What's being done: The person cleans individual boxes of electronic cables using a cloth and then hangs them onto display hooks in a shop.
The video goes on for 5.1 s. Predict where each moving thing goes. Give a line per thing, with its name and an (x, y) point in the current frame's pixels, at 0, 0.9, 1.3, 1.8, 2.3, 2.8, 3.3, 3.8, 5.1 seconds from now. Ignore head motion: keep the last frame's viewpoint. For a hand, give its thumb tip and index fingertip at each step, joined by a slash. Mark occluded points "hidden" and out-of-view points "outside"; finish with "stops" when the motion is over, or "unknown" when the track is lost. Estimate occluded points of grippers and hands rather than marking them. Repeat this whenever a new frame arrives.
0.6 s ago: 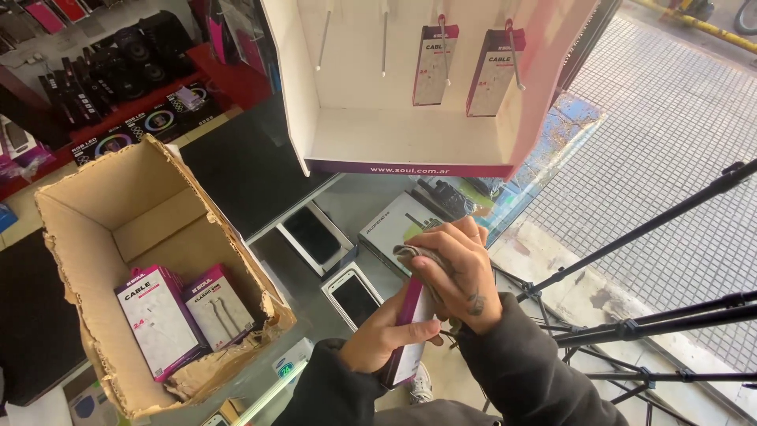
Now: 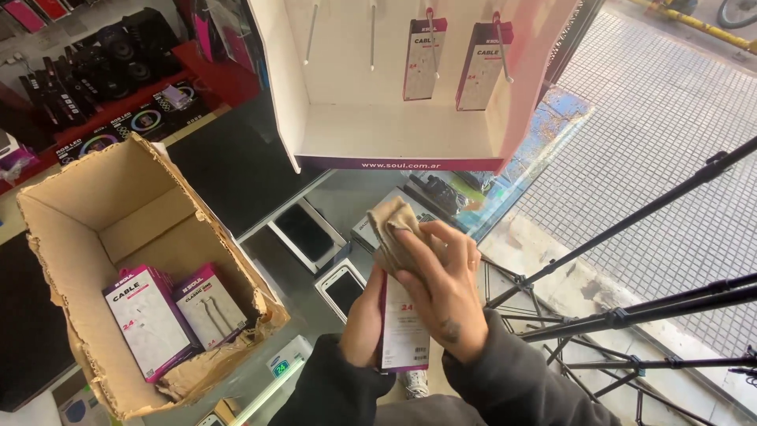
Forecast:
beige cleaning cloth: (395, 231) (400, 257) (416, 240) (444, 371) (455, 380) (460, 214) (453, 181) (437, 148) (435, 145)
white and magenta cable box: (405, 314) (409, 316) (408, 308) (381, 277) (434, 322) (442, 162) (432, 131) (427, 104) (427, 79)
left hand: (382, 263)/(432, 265) (385, 268)/(430, 264) (382, 264)/(412, 266) (345, 248)/(377, 247) (417, 266)/(449, 262) (431, 172)/(430, 149) (422, 135)/(417, 113) (418, 104)/(410, 89) (416, 103)/(398, 91)
right hand: (407, 271)/(410, 242) (428, 274)/(411, 258) (438, 278)/(423, 238) (449, 344)/(425, 317) (436, 332)/(415, 298) (460, 162)/(458, 178) (448, 130)/(442, 143) (440, 102)/(444, 112) (434, 118)/(445, 123)

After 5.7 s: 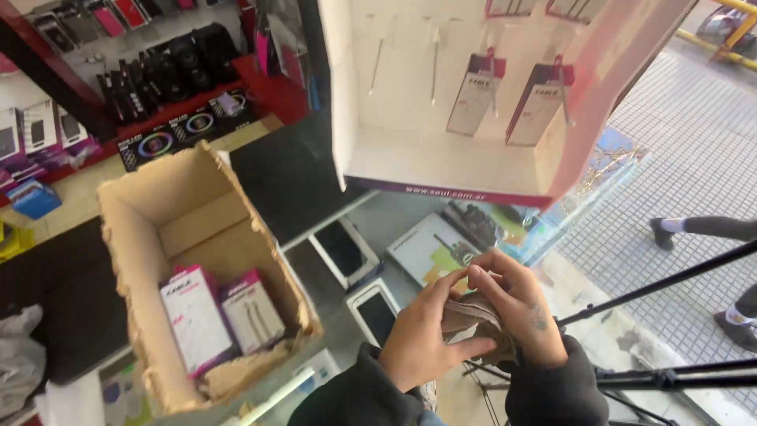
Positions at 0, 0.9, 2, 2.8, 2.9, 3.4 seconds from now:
beige cleaning cloth: (475, 322) outside (314, 325) (293, 305) (289, 290) (281, 389)
white and magenta cable box: (195, 319) (195, 319) (195, 319) (181, 310) (174, 318) outside
left hand: (490, 333)/(466, 270) outside/(185, 406) (217, 312)/(197, 258) (188, 324)/(152, 234) (173, 319)/(151, 240) (211, 384)/(234, 337)
right hand: (471, 267)/(470, 279) (267, 412)/(256, 379) (320, 269)/(309, 265) (303, 284)/(290, 282) (305, 282)/(292, 270) (304, 382)/(286, 357)

